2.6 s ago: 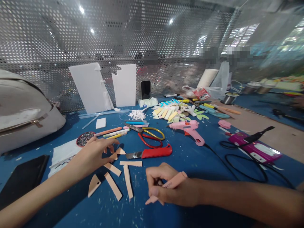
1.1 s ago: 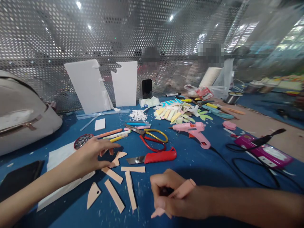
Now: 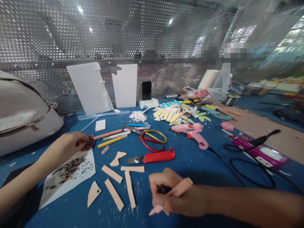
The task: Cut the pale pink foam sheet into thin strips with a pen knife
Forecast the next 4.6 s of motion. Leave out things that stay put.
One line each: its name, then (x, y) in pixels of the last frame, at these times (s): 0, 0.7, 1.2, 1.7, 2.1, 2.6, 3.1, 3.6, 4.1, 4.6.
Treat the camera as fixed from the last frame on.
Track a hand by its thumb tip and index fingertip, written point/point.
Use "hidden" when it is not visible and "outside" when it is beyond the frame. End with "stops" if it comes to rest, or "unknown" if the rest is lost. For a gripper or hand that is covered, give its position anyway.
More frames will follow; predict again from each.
pale pink pen knife: (174, 194) (170, 195) (114, 109) (117, 95) (110, 113) (112, 114) (113, 115) (112, 116) (120, 95) (155, 170)
left hand: (91, 141)/(87, 142) (74, 125)/(75, 126) (73, 122)/(75, 123) unknown
right hand: (151, 201)/(162, 202) (148, 212)/(145, 195) (107, 115)/(107, 111) (103, 90)/(105, 96) (99, 118)/(103, 119) (104, 122)/(104, 118) (105, 123)/(105, 119) (104, 123)/(104, 119) (107, 89)/(106, 100) (141, 164)/(146, 166)

